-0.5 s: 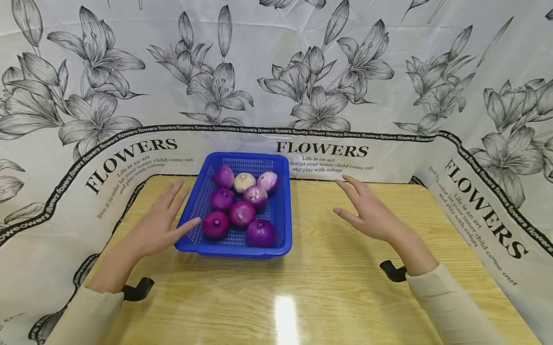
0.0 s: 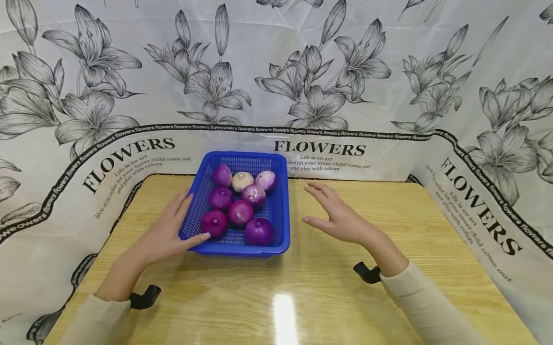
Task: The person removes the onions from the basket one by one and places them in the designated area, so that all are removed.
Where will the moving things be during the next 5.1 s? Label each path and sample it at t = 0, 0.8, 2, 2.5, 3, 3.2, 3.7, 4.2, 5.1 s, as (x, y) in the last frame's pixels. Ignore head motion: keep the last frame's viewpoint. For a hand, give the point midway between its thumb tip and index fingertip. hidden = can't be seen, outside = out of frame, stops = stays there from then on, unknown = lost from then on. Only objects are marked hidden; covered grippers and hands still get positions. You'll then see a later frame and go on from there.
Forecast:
violet onion: (259, 233) (259, 233) (254, 225) (267, 210) (286, 201) (292, 200) (306, 197) (311, 192) (308, 186)
right hand: (312, 201) (269, 224) (258, 225) (272, 209) (290, 200) (295, 199) (309, 196) (315, 190) (315, 182)

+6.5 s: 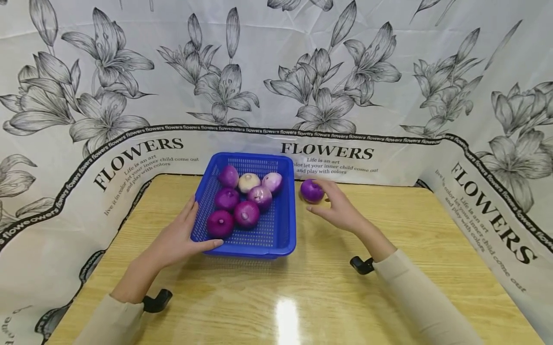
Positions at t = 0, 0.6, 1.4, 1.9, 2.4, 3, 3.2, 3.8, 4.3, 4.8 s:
magenta onion with pale top: (246, 214) (246, 214) (246, 214) (246, 219) (248, 225) (269, 196) (285, 192) (318, 192) (339, 188) (343, 190)
right hand: (316, 193) (286, 207) (254, 218) (254, 223) (252, 225) (272, 198) (290, 193) (322, 192) (346, 186) (348, 189)

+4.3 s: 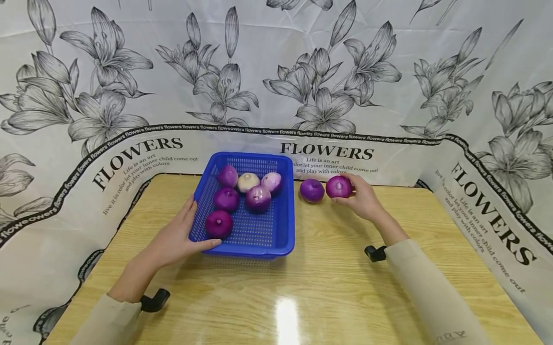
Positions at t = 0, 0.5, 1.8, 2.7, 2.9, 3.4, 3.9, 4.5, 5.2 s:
dark magenta onion: (219, 224) (219, 224) (219, 224) (219, 224) (219, 224) (219, 224) (219, 224) (218, 232) (233, 217)
right hand: (345, 186) (348, 189) (349, 190) (291, 205) (276, 208) (243, 219) (226, 223) (227, 232) (240, 218)

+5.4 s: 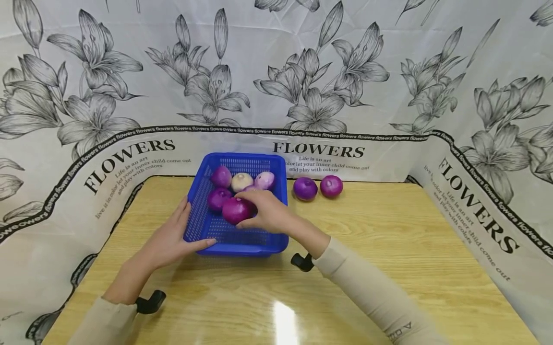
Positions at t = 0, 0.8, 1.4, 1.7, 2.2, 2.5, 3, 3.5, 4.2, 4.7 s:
dark magenta onion: (237, 211) (282, 197) (309, 189) (326, 187) (342, 188) (348, 189) (355, 191) (359, 193) stops
right hand: (245, 213) (289, 198) (316, 191) (332, 189) (347, 188) (353, 188) (361, 189) (364, 191) (371, 194) (361, 195)

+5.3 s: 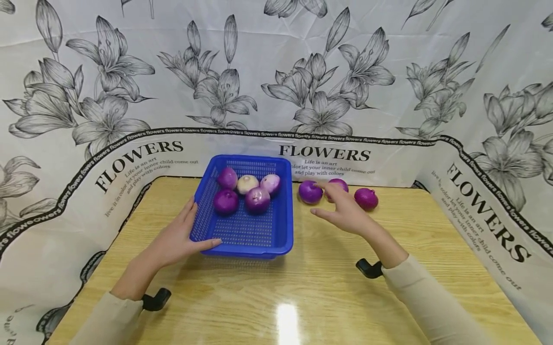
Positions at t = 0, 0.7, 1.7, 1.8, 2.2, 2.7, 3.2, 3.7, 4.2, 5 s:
purple onion with white patches: (257, 200) (257, 200) (257, 201) (256, 202) (257, 208) (257, 208) (254, 198) (273, 190) (294, 195) (312, 208)
right hand: (320, 197) (276, 199) (264, 203) (264, 203) (263, 206) (265, 211) (262, 198) (282, 191) (302, 195) (323, 208)

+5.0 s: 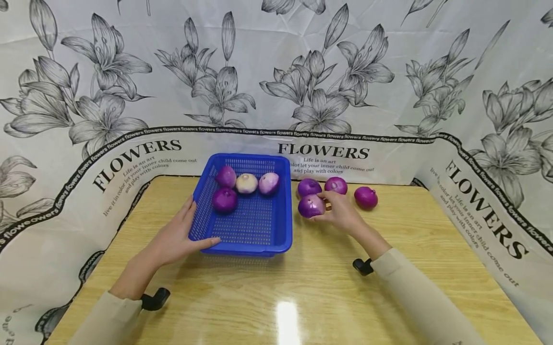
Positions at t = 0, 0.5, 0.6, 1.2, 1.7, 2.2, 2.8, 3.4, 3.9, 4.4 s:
pale lilac onion: (269, 184) (269, 184) (269, 184) (269, 184) (269, 184) (269, 184) (269, 184) (266, 185) (265, 193) (258, 193)
right hand: (322, 206) (322, 208) (322, 208) (322, 207) (317, 200) (296, 188) (273, 186) (271, 186) (271, 192) (264, 194)

